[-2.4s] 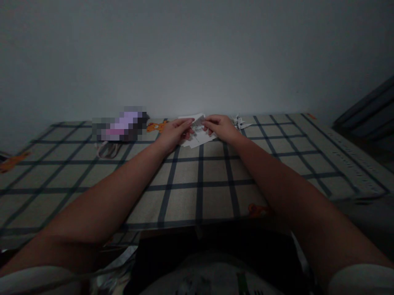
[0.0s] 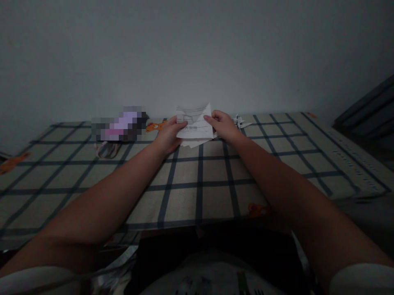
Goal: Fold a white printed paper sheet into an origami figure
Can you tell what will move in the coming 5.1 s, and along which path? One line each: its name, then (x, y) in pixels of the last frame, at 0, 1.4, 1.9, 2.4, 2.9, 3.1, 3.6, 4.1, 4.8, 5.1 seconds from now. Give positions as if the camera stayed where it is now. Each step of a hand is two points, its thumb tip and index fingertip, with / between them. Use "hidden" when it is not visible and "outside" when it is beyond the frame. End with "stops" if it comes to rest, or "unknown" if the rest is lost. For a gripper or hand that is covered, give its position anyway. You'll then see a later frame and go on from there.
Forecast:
white printed origami paper: (195, 122) (195, 120) (196, 123) (201, 129) (202, 131) stops
left hand: (189, 123)/(191, 115) (193, 123)/(191, 118) (194, 125)/(194, 120) (196, 128)/(195, 125) (199, 130)/(199, 130) (199, 129)/(198, 131) (198, 130)/(197, 134) stops
right hand: (203, 117)/(211, 123) (203, 119)/(206, 111) (205, 115)/(209, 121) (205, 116)/(206, 116) (203, 119)/(203, 117) (202, 118)/(202, 118) (203, 119)/(203, 121) stops

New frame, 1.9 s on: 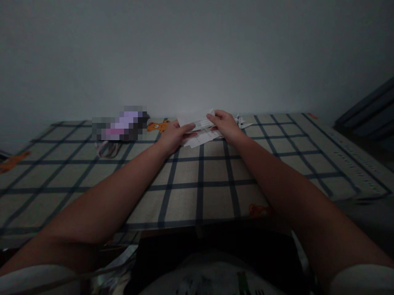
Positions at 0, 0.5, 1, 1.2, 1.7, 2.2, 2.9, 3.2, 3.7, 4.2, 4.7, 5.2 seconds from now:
white printed origami paper: (197, 123) (201, 129) (203, 131) (202, 131) (202, 132) (203, 133) (202, 133) (202, 133) (199, 127) (200, 128) (199, 128) (201, 122)
left hand: (195, 125)/(195, 120) (197, 128)/(195, 125) (200, 130)/(200, 130) (200, 129)/(199, 131) (199, 130)/(198, 134) (200, 131)/(198, 133) (200, 132)/(198, 134) (200, 132)/(198, 135) (196, 127)/(195, 130) (197, 127)/(196, 130) (196, 126)/(194, 130) (194, 124)/(192, 133)
right hand: (206, 115)/(210, 121) (206, 116)/(207, 116) (204, 119)/(204, 117) (203, 119)/(203, 118) (204, 119)/(204, 121) (203, 119)/(204, 121) (203, 119)/(204, 121) (203, 120)/(203, 121) (203, 120)/(203, 122) (204, 115)/(208, 121) (206, 112)/(206, 121) (204, 119)/(207, 125)

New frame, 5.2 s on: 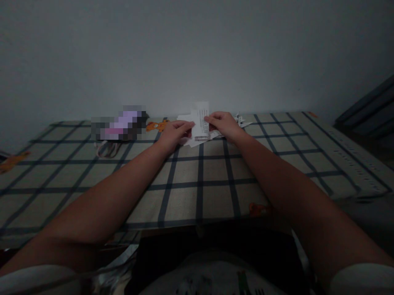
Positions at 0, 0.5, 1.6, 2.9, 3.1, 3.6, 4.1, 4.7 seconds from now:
white printed origami paper: (200, 121) (197, 119) (196, 118) (190, 120) (194, 122) (195, 124) (198, 129) (196, 131)
left hand: (194, 123)/(192, 132) (193, 124)/(192, 131) (196, 127)/(191, 135) (193, 126)/(194, 119) (192, 122)/(197, 121) (197, 127)/(197, 126) (197, 127)/(196, 126) (195, 126)/(193, 126)
right hand: (203, 118)/(206, 124) (202, 121)/(205, 126) (202, 123)/(205, 128) (201, 127)/(197, 122) (201, 122)/(202, 126) (200, 122)/(202, 121) (201, 124)/(201, 126) (198, 123)/(199, 126)

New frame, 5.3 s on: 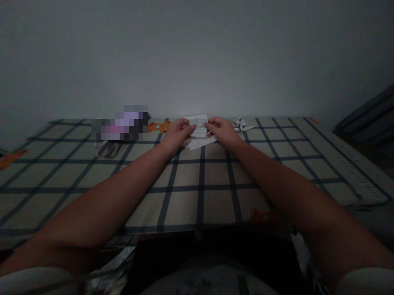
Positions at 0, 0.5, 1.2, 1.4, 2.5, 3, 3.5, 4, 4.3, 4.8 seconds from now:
white printed origami paper: (198, 128) (200, 132) (201, 133) (200, 131) (199, 132) (201, 139) (202, 133) (200, 129) stops
left hand: (197, 127)/(190, 127) (200, 132)/(194, 131) (199, 130)/(197, 132) (199, 127)/(195, 131) (196, 127)/(195, 129) (200, 131)/(198, 133) (199, 128)/(197, 132) (196, 126)/(196, 126) (194, 122)/(196, 124) (193, 125)/(196, 120)
right hand: (203, 125)/(205, 127) (203, 126)/(206, 130) (203, 126)/(205, 130) (202, 126)/(204, 131) (205, 127)/(201, 121) (202, 132)/(203, 134) (205, 125)/(208, 129) (207, 124)/(204, 121) (209, 124)/(205, 120) (211, 124)/(206, 119)

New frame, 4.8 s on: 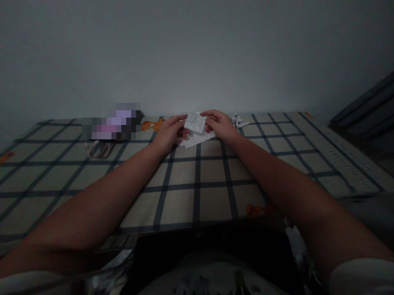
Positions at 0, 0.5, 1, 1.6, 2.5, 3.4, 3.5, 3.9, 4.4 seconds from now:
white printed origami paper: (195, 123) (193, 121) (194, 124) (197, 123) (191, 117) (196, 114) (196, 113) (195, 112) (195, 115)
left hand: (187, 123)/(191, 117) (188, 119)/(188, 124) (190, 123)/(185, 122) (196, 130)/(193, 117) (175, 119)/(179, 113) (185, 117)/(182, 120) (185, 117)/(181, 118) (190, 122)/(186, 115) (192, 124)/(187, 117)
right hand: (206, 120)/(200, 116) (203, 117)/(201, 122) (200, 122)/(201, 126) (199, 122)/(199, 123) (209, 119)/(202, 113) (208, 109)/(211, 114) (208, 110)/(212, 114) (206, 111)/(211, 110) (200, 119)/(201, 121)

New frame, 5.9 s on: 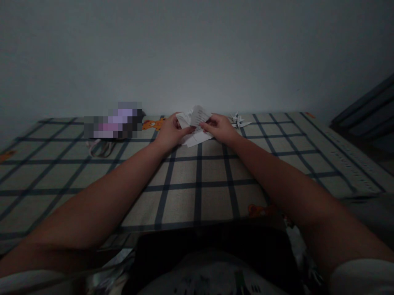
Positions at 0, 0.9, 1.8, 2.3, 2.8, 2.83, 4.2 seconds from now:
left hand: (196, 131)/(191, 119) (195, 132)/(197, 122) (197, 129)/(190, 109) (196, 126)/(196, 122) (198, 129)/(196, 121) (198, 129)/(195, 121) (197, 128)/(190, 111)
right hand: (200, 124)/(200, 125) (198, 129)/(198, 127) (199, 127)/(202, 110) (198, 125)/(200, 122) (199, 121)/(203, 118) (199, 120)/(203, 116) (200, 126)/(202, 124)

